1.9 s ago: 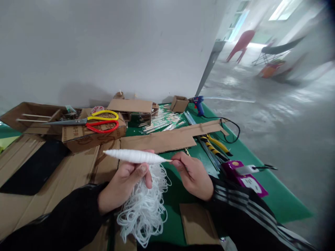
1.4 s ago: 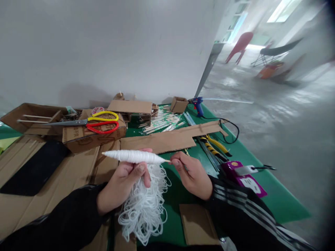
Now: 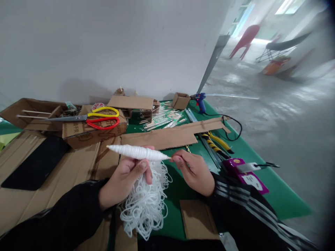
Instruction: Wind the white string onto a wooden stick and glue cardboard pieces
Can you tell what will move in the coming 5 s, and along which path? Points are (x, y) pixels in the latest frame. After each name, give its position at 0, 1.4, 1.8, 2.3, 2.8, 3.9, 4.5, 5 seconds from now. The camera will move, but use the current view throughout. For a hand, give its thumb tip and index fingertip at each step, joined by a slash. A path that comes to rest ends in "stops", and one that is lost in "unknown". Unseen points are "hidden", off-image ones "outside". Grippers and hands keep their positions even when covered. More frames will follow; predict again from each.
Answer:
wooden stick wound with white string: (139, 152) (140, 154) (142, 154) (142, 153) (142, 153) (141, 155) (141, 156) (158, 166)
left hand: (149, 159)/(155, 152) (149, 159)/(155, 169) (148, 157)/(151, 148) (147, 158)/(150, 147) (147, 158)/(149, 147) (149, 160)/(151, 147) (152, 162)/(154, 153) (166, 191)/(163, 170)
right hand: (174, 158)/(172, 162) (174, 162)/(173, 165) (175, 160)/(174, 165) (174, 161)/(174, 162) (174, 162)/(174, 161) (173, 163)/(173, 162) (170, 167)/(167, 158) (162, 174)/(157, 161)

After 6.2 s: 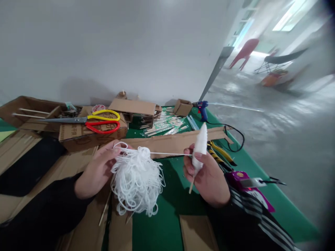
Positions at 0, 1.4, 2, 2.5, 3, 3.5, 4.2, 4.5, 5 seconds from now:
wooden stick wound with white string: (200, 149) (198, 116) (171, 104) (161, 99) stops
loose bundle of white string: (137, 180) (175, 129) (166, 113) (162, 106) stops
scissors with red and yellow handles: (90, 121) (90, 121) (90, 121) (90, 121) (86, 121) (95, 118) (155, 134) (146, 138) (157, 140)
partly built printed cardboard box: (92, 136) (92, 136) (92, 136) (92, 136) (92, 136) (88, 134) (56, 128) (97, 149) (139, 164)
left hand: (124, 148)/(129, 150) (157, 172)/(151, 137) (125, 171)/(128, 158) (124, 169)/(128, 159) (101, 152)/(102, 147) (72, 140)/(70, 133) outside (40, 135)/(32, 110) (84, 171)/(102, 182)
right hand: (195, 153)/(192, 149) (182, 129)/(182, 115) unknown

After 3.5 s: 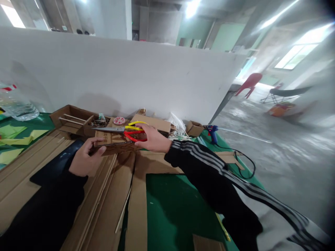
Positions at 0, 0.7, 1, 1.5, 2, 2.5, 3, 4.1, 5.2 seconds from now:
scissors with red and yellow handles: (126, 130) (175, 151) (167, 154) (186, 158) stops
partly built printed cardboard box: (113, 142) (100, 135) (130, 157) (160, 177) (169, 201) (178, 199) (175, 191) (177, 205) (182, 201)
small square cardboard piece: (209, 243) (209, 243) (209, 243) (209, 243) (209, 243) (209, 243) outside (235, 224) (237, 190)
left hand: (106, 146)/(103, 140) (75, 130)/(69, 111) (108, 142)/(110, 125) (131, 173)/(150, 183) (150, 197)/(168, 187) (168, 213)/(185, 187) (182, 211)/(182, 213) outside/(213, 182) (205, 226)/(189, 156)
right hand: (135, 144)/(135, 126) (184, 169)/(184, 156) (173, 169)/(172, 157) (188, 180)/(183, 161) (203, 181)/(195, 167) outside/(211, 228) outside/(218, 249) outside/(222, 191) (291, 218)/(256, 160)

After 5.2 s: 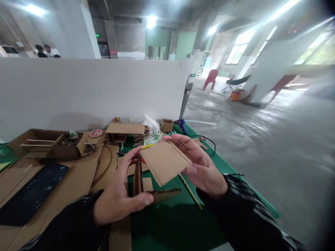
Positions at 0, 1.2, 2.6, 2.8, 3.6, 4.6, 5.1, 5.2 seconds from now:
partly built printed cardboard box: (148, 187) (150, 192) (136, 212) (135, 214) (152, 204) (161, 185) (165, 185) (168, 186)
small square cardboard piece: (165, 162) (162, 169) hidden hidden hidden (156, 163) (158, 169) (162, 170)
left hand: (151, 195)/(140, 148) (151, 193)/(145, 154) unknown
right hand: (185, 168)/(173, 138) (161, 150)/(154, 145) (153, 186)/(144, 172) (156, 188)/(144, 174) (155, 190)/(145, 176) (170, 174)/(162, 166) (175, 176)/(167, 170) (178, 175)/(170, 170)

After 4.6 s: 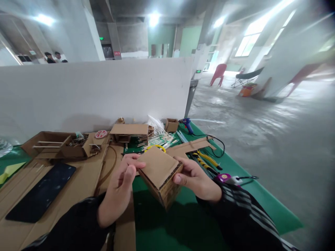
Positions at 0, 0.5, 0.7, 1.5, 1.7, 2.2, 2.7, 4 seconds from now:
partly built printed cardboard box: (164, 190) (168, 190) (171, 190) (170, 195) (169, 194) (173, 190) (172, 187) (181, 185)
small square cardboard piece: (158, 166) (160, 173) (164, 175) (161, 177) (160, 177) (161, 176) (161, 174) (163, 171)
blue hot glue gun: (186, 124) (186, 124) (186, 124) (186, 124) (186, 124) (186, 124) (188, 123) (288, 148)
left hand: (137, 169)/(143, 166) (155, 172)/(163, 151) (158, 170)/(169, 158) (160, 174)/(165, 164) (161, 173)/(165, 164) (160, 172)/(164, 162) (160, 170)/(164, 161) (162, 165)/(161, 160)
right hand: (173, 178)/(164, 169) (179, 180)/(170, 174) (181, 180)/(173, 173) (180, 186)/(176, 180) (180, 184)/(179, 179) (188, 135)/(185, 143) (185, 127)/(187, 125) (267, 159)/(258, 160)

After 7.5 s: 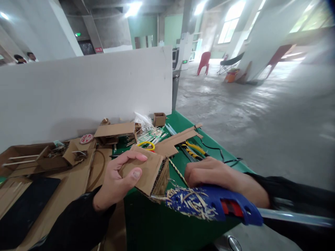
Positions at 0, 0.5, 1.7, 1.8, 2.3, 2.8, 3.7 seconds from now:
blue hot glue gun: (214, 204) (217, 201) (214, 197) (214, 197) (215, 194) (215, 193) (215, 188)
right hand: (196, 198)/(199, 198) (203, 202)/(207, 192) (208, 212)/(206, 188) unknown

